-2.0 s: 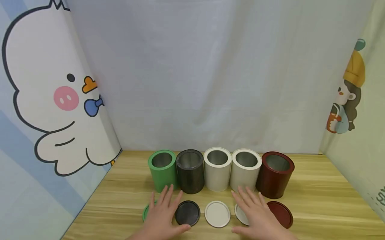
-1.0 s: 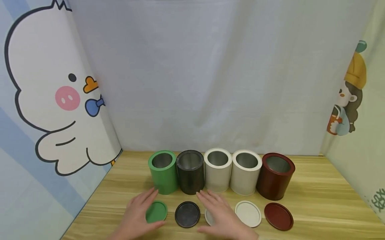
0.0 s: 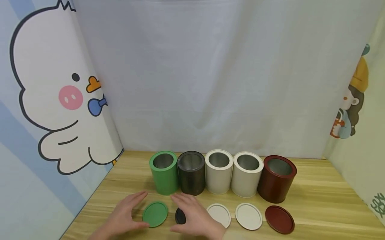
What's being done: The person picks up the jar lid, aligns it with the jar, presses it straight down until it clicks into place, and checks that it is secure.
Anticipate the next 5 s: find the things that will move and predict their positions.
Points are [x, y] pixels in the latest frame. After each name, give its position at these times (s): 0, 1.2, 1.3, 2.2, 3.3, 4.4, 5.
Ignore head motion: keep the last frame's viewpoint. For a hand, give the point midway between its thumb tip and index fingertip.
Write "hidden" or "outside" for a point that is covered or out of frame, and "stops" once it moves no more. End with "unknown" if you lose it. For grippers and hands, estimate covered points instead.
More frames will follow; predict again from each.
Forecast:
green round lid: [155, 215] [155, 215] [155, 215] [155, 214] [155, 216] [158, 202] [160, 195]
left hand: [150, 203] [151, 207] [151, 207] [152, 209] [150, 210] [152, 197] [155, 191]
right hand: [170, 206] [162, 206] [162, 206] [162, 209] [161, 211] [164, 197] [168, 190]

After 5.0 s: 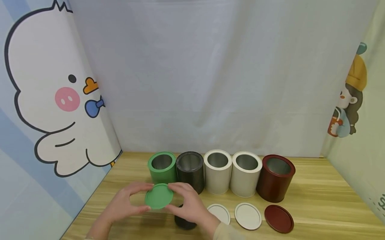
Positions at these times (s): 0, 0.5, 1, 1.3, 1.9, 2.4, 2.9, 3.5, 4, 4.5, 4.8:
green round lid: [159, 197] [161, 185] [161, 174] [161, 168] [159, 162] stops
left hand: [154, 192] [155, 182] [154, 173] [154, 167] [153, 161] [154, 158] unknown
right hand: [167, 191] [168, 180] [168, 170] [167, 165] [167, 159] [167, 156] [167, 156] [167, 157] stops

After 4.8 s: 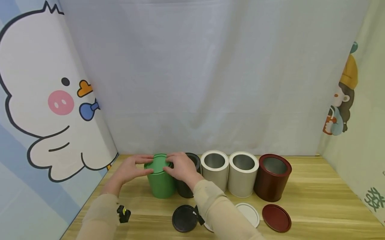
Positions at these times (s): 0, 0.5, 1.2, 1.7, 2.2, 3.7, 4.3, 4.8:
left hand: [154, 162] [154, 161] [155, 162] [154, 162] [154, 162] [154, 163] [167, 179] [175, 194]
right hand: [164, 162] [164, 162] [164, 163] [164, 163] [164, 161] [170, 174] [184, 180] [190, 194]

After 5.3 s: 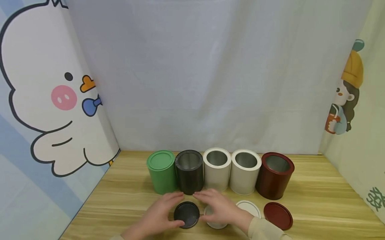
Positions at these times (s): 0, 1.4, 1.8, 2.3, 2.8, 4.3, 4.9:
black round lid: [186, 215] [186, 215] [186, 215] [187, 216] [187, 216] [188, 195] [190, 183]
left hand: [183, 204] [183, 209] [182, 208] [182, 210] [182, 210] [181, 189] [182, 179]
right hand: [194, 201] [192, 207] [191, 208] [191, 209] [190, 209] [192, 189] [194, 178]

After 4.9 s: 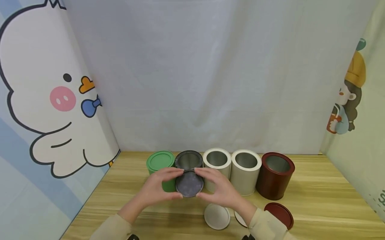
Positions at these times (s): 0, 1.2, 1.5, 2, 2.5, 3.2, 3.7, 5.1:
black round lid: [189, 183] [190, 165] [189, 161] stops
left hand: [182, 180] [183, 162] [182, 159] [181, 157] [182, 157] [182, 158] [182, 157] [181, 160]
right hand: [194, 179] [195, 161] [193, 158] stops

